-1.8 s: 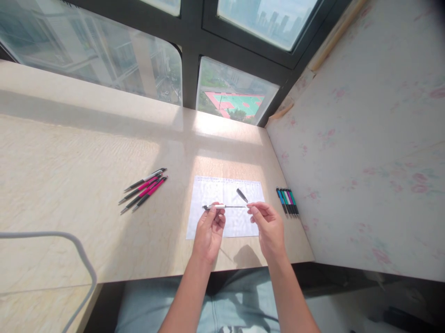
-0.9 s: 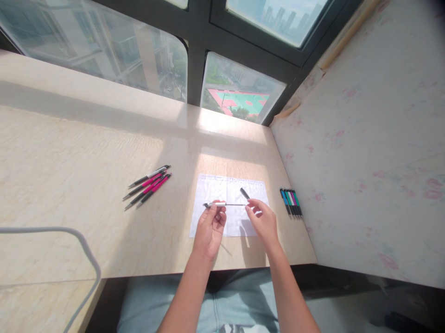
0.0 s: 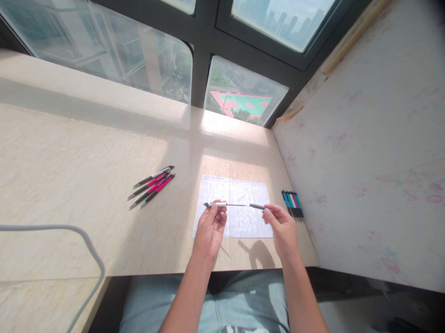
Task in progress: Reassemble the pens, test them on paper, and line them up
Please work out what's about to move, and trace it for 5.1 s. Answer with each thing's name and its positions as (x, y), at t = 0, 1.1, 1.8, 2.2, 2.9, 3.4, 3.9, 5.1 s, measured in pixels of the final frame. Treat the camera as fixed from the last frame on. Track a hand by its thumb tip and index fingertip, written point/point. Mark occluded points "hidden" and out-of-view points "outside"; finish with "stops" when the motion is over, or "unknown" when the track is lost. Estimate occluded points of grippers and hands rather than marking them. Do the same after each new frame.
white pen barrel with refill: (220, 204) (223, 206) (226, 208) (227, 208) (227, 209) (227, 208) (229, 209) (230, 210)
black pen grip with tip: (257, 206) (254, 210) (246, 211) (245, 212) (247, 213) (245, 212) (248, 215) (248, 215)
left hand: (217, 206)/(218, 202) (223, 208)/(223, 204) (228, 210)/(229, 206) (230, 210)/(229, 206) (229, 210)/(230, 206) (229, 210)/(229, 206) (232, 212)/(232, 208) (234, 212)/(233, 208)
right hand: (266, 211)/(265, 208) (263, 216)/(262, 211) (255, 217)/(252, 213) (254, 217)/(251, 215) (258, 216)/(255, 213) (254, 217)/(252, 219) (257, 216)/(256, 228) (256, 215)/(256, 229)

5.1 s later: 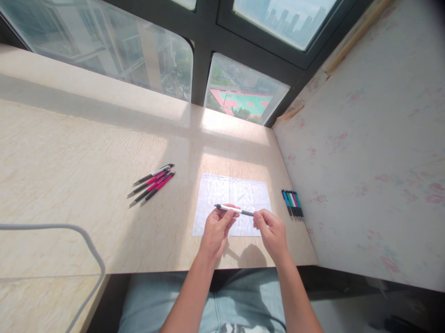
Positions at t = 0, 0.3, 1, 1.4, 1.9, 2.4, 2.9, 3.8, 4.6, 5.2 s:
white pen barrel with refill: (230, 209) (230, 209) (234, 202) (251, 213) (290, 216) (290, 218) (289, 218) (295, 215) (285, 185) (283, 184)
black pen grip with tip: (248, 214) (247, 214) (241, 219) (244, 234) (272, 227) (271, 226) (270, 225) (274, 221) (274, 185) (273, 184)
left hand: (234, 211)/(233, 207) (233, 210)/(232, 207) (238, 212)/(239, 206) (251, 222)/(250, 220) (229, 208)/(234, 211) (226, 207)/(228, 209) (210, 203)/(211, 201) (211, 204)/(213, 201) (218, 208)/(218, 197) (217, 208)/(217, 197)
right hand: (257, 214)/(256, 227) (256, 214)/(258, 232) (246, 220)/(244, 238) (254, 209)/(247, 207) (302, 210)/(296, 220) (305, 211)/(297, 223) (304, 212)/(296, 224) (301, 208)/(296, 206) (275, 177)/(272, 186) (274, 178)/(272, 187)

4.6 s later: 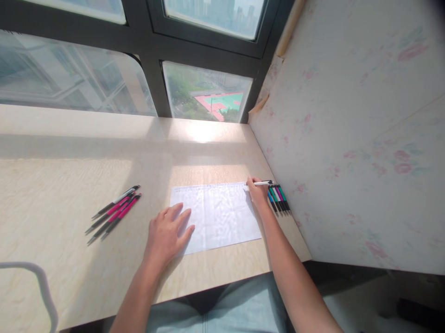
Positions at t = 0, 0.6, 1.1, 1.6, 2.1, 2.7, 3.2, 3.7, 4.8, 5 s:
white pen barrel with refill: (262, 183) (261, 182) (260, 181) (261, 182) (268, 182) (267, 196) stops
black pen grip with tip: (251, 185) (251, 184) (251, 184) (252, 184) (257, 183) (255, 209) (255, 214) hidden (270, 206) (270, 207)
right hand: (250, 177)/(250, 187) (250, 178)/(251, 188) (249, 178)/(251, 188) (250, 178)/(251, 188) (255, 177)/(254, 186) (261, 194)/(268, 189) (261, 198)/(270, 190) (262, 203)/(265, 195) (271, 205)/(272, 206) (264, 209)/(262, 208)

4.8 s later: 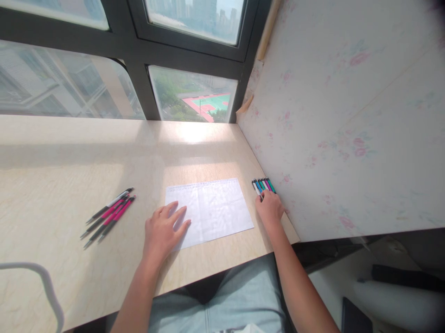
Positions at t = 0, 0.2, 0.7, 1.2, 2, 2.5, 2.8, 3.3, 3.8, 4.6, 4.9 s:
pink pen barrel with refill: (123, 211) (123, 211) (123, 211) (123, 213) (150, 225) (128, 232) (170, 238) (196, 231) (199, 228) (204, 229) (194, 230)
black pen grip with tip: (106, 230) (106, 230) (106, 230) hidden hidden (146, 240) (189, 241) (216, 234) (217, 220) (219, 226) (210, 227)
left hand: (186, 219)/(185, 209) (186, 219)/(186, 209) (180, 223)/(183, 214) (140, 227)/(138, 217) (147, 229)/(147, 226) (137, 233)/(124, 228) (173, 238)/(168, 236) (197, 233)/(191, 228) (202, 230)/(202, 223) (201, 228)/(202, 226) (192, 228)/(194, 227)
right hand: (262, 197)/(263, 198) (255, 201)/(254, 201) (237, 213)/(236, 214) (245, 209)/(246, 209) (245, 208)/(244, 209) (245, 208)/(244, 209) (244, 208)/(243, 210) (250, 209)/(243, 212) (224, 212)/(215, 219) (228, 221)/(218, 226) (217, 226)/(213, 224)

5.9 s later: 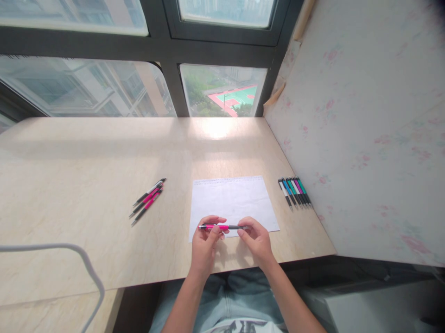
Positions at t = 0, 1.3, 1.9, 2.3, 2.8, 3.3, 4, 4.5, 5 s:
pink pen barrel with refill: (217, 228) (219, 229) (220, 224) (216, 226) (219, 228) (218, 228) (215, 226) (213, 214) (206, 209)
black pen grip with tip: (234, 227) (238, 231) (239, 228) (235, 226) (238, 228) (237, 227) (236, 225) (245, 213) (255, 188)
left hand: (218, 226)/(218, 221) (223, 229)/(222, 226) (224, 229)/(221, 221) (219, 225)/(218, 225) (221, 227)/(222, 230) (224, 231)/(222, 226) (220, 228)/(219, 224) (213, 216)/(211, 212) (206, 212)/(204, 208)
right hand: (240, 230)/(239, 227) (245, 225)/(245, 242) (247, 224)/(246, 240) (240, 230)/(241, 226) (246, 225)/(244, 235) (244, 226)/(242, 235) (243, 228)/(244, 223) (255, 216)/(256, 209) (262, 197)/(265, 195)

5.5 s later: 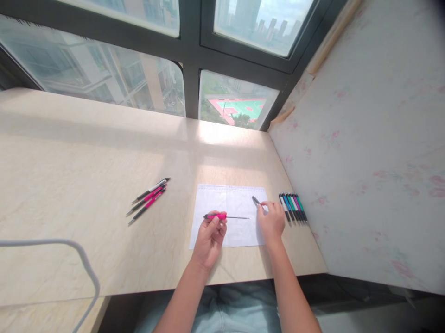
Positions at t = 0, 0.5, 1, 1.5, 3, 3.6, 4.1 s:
left hand: (219, 219)/(217, 215) (221, 217)/(219, 213) (221, 218)/(219, 214) (221, 218)/(219, 213) (221, 219)/(218, 214) (221, 218)/(218, 215) (227, 221)/(226, 216)
right hand: (262, 205)/(262, 206) (259, 208)/(259, 208) (257, 208)/(258, 207) (258, 206)/(257, 206) (254, 205)/(254, 208) (254, 204)/(255, 207) (251, 227)/(247, 226)

